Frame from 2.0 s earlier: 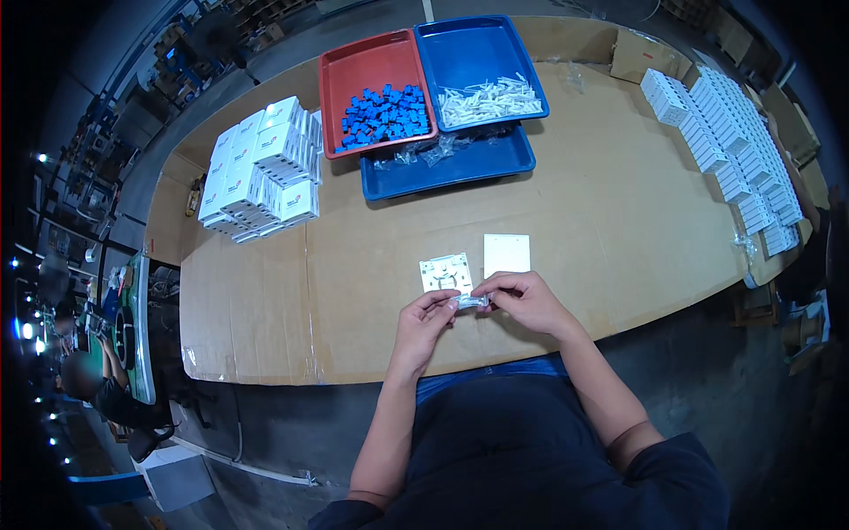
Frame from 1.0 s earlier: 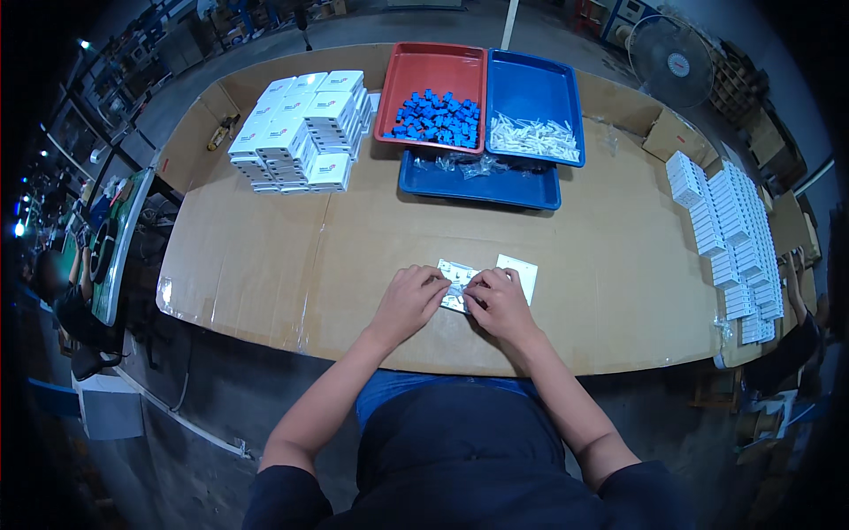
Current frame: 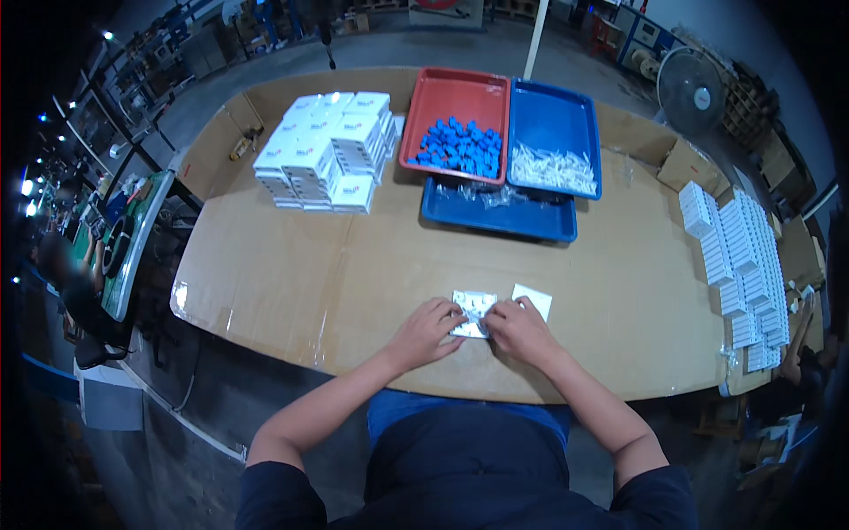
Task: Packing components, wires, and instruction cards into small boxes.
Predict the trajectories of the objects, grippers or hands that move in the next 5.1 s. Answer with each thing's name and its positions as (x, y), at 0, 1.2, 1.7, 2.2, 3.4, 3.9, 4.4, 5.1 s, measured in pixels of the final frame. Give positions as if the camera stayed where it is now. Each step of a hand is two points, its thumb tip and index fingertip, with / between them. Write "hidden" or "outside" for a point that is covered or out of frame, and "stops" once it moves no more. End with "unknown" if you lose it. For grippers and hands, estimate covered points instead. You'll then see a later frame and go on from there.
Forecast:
white square plastic box base: (474, 313) (474, 313) (474, 313) (474, 313) (474, 313) (474, 313) (455, 324) (454, 323)
small blue connector: hidden hidden (469, 107) (514, 150) (528, 275) (473, 310) (456, 308) (456, 306)
left hand: (459, 338)/(463, 322) (467, 340)/(463, 301) (464, 341)/(459, 300) (465, 337)/(459, 297) (464, 347)/(453, 300) stops
right hand: (492, 329)/(488, 324) (444, 128)/(443, 122) (474, 120)/(477, 116) (512, 163)/(525, 159) (541, 292)/(531, 270) (477, 320)/(479, 303) (462, 316)/(461, 302) (458, 325)/(458, 306)

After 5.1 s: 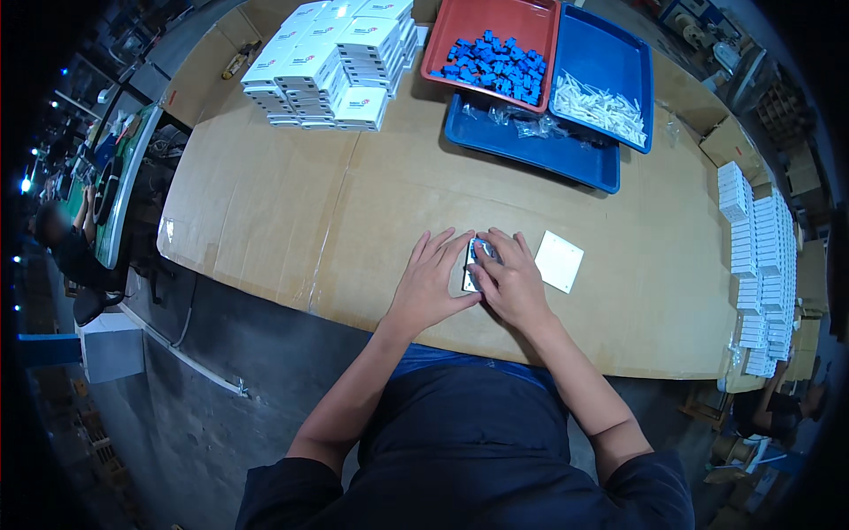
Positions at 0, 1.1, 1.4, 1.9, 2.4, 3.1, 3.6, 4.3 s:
white square plastic box base: (474, 269) (490, 263) (473, 278) (453, 283) (471, 302) (485, 310) (492, 314) (498, 312)
white square lid with logo: (558, 261) (555, 270) (552, 288) (549, 287) (625, 263) (580, 295) (534, 293) (513, 291)
small clear bag of parts: hidden (489, 266) (475, 272) (452, 283) (470, 300) (486, 308) (494, 313) (498, 311)
small blue connector: (476, 246) (479, 237) (478, 268) (476, 300) (490, 315) (504, 327) (511, 331) (517, 327)
left hand: (478, 295)/(472, 236) (496, 300)/(472, 245) (461, 279)/(451, 239) (421, 254)/(477, 251) (440, 271)/(493, 276) (457, 276)/(508, 289) (466, 277)/(516, 295) (470, 277)/(514, 284)
right hand: (476, 269)/(478, 247) (553, 285)/(560, 261) (566, 269)/(563, 264) (537, 307)/(550, 273) (656, 258)/(607, 228) (607, 276)/(561, 246) (536, 281)/(515, 259) (515, 297)/(500, 267)

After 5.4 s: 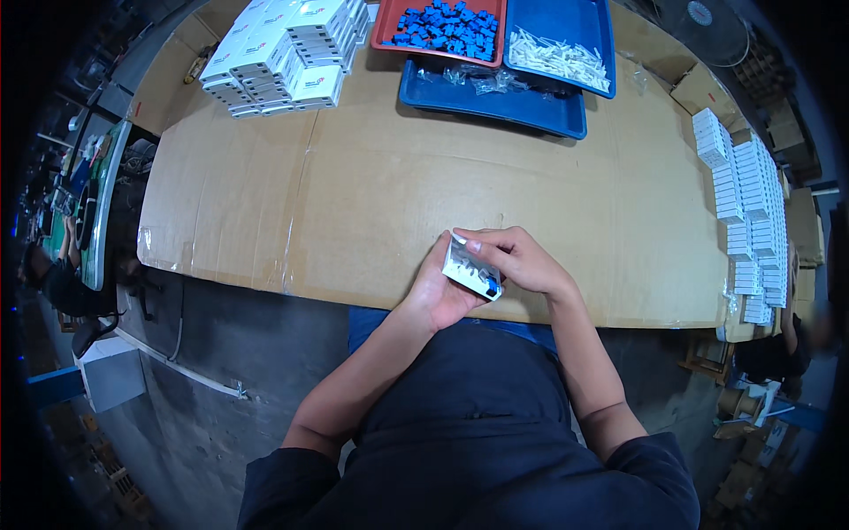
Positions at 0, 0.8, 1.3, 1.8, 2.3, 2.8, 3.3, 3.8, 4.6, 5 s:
white square plastic box base: (471, 269) (472, 266) (471, 268) (466, 279) (466, 292) (466, 302) (491, 287) (494, 303) (465, 244) (496, 258)
white square lid with logo: (467, 244) (472, 238) (469, 241) (478, 266) (485, 292) (486, 299) (494, 302) (496, 314) (471, 269) (492, 277)
left hand: (448, 229)/(486, 236) (449, 229)/(488, 234) (448, 231)/(486, 236) (445, 234)/(483, 239) (446, 243)/(491, 246) (456, 248)/(501, 244) (490, 320)/(498, 266) (492, 331)/(503, 280) (465, 259)/(468, 225) (479, 279)/(470, 230)
right hand: (470, 244)/(456, 238) (481, 241)/(466, 237) (475, 243)/(460, 238) (473, 276)/(461, 242) (476, 335)/(467, 266) (481, 338)/(474, 276) (529, 303)/(522, 249) (528, 316)/(526, 277) (493, 291)/(490, 259) (502, 279)/(515, 236)

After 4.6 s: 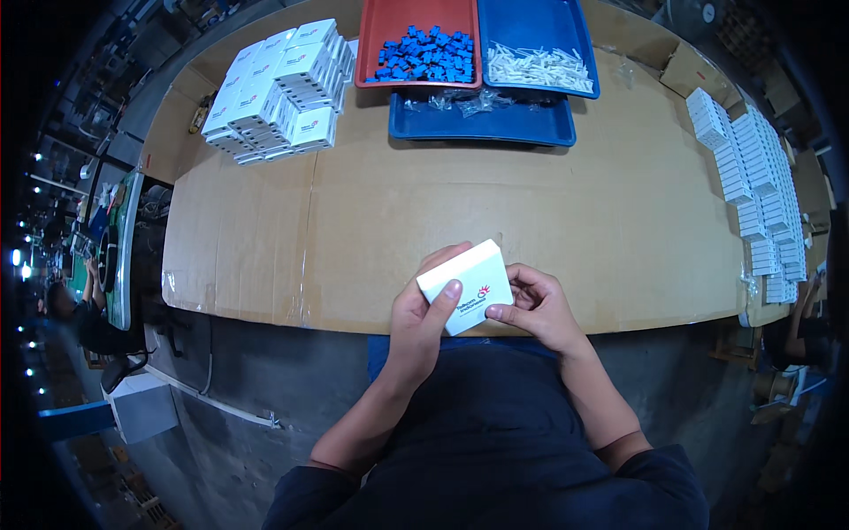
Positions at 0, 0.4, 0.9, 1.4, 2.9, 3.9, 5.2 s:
white square plastic box base: (460, 269) (492, 279) (486, 294) stops
white square lid with logo: (468, 291) (489, 297) (488, 307) (487, 309) (484, 311) (479, 308) (480, 306)
left hand: (459, 284)/(460, 250) (476, 301)/(464, 254) (485, 318)/(482, 281) (482, 321)/(483, 286) (479, 323)/(478, 290) (479, 318)/(468, 282) (478, 309)/(471, 289)
right hand: (492, 311)/(488, 280) (499, 299)/(508, 255) (506, 311)/(502, 279) (505, 318)/(504, 282) (498, 320)/(500, 285) (495, 315)/(491, 273) (494, 308)/(492, 281)

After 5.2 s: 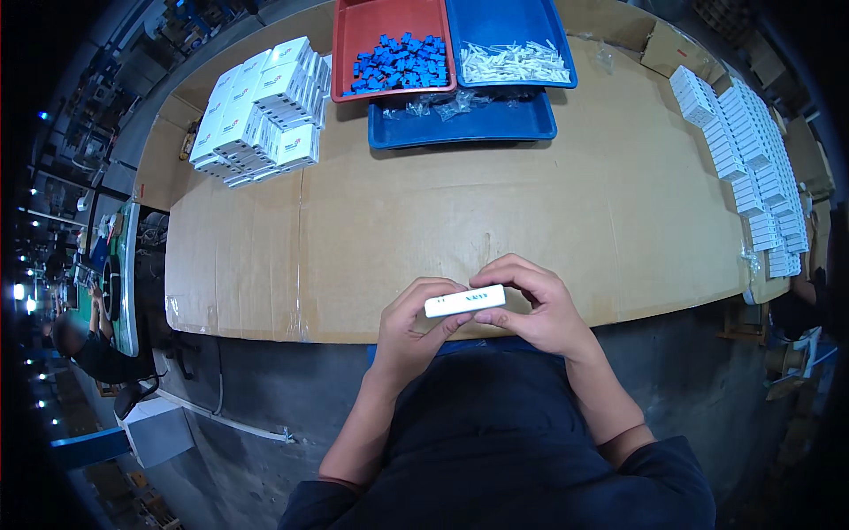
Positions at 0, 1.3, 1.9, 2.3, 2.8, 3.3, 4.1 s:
white square plastic box base: (466, 298) (454, 276) (451, 281) (452, 269) (434, 287) (426, 269) (459, 262)
white square lid with logo: (467, 309) (458, 294) (443, 299) (442, 287) (445, 274) (426, 275) hidden
left hand: (466, 312)/(457, 292) (450, 300)/(439, 275) (433, 305)/(427, 279) (426, 290)/(441, 268) (398, 274)/(429, 245) (380, 258)/(424, 251) (428, 268)/(438, 263)
right hand: (481, 310)/(477, 283) (473, 302)/(470, 275) (463, 313)/(464, 284) (461, 307)/(469, 262) (485, 260)/(462, 275) (469, 280)/(468, 265) (477, 270)/(492, 224)

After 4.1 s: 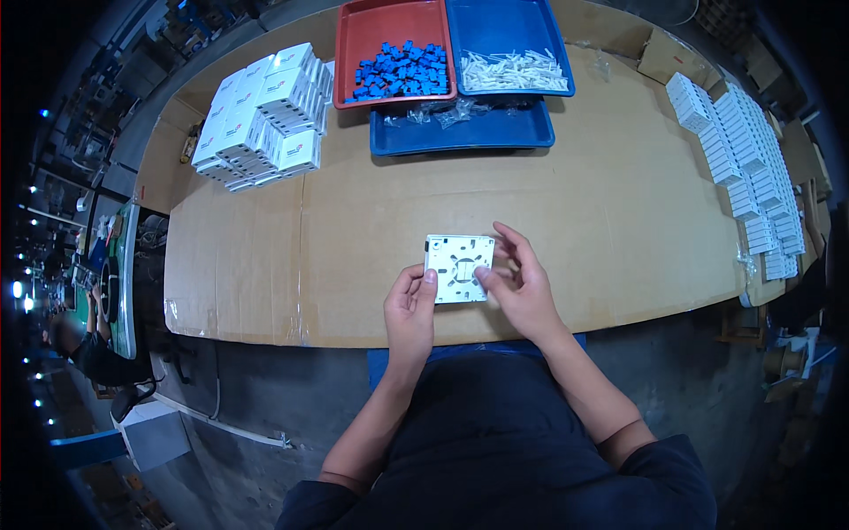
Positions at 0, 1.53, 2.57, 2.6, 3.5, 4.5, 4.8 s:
white square plastic box base: (459, 268) (747, 196) (752, 178) stops
white square lid with logo: hidden (744, 199) (751, 181) stops
left hand: (428, 273)/(439, 268) (482, 296)/(475, 302) (480, 288)/(480, 277) stops
right hand: (477, 275)/(491, 231) (736, 186)/(757, 202) (742, 170)/(756, 178) (743, 170)/(756, 179) stops

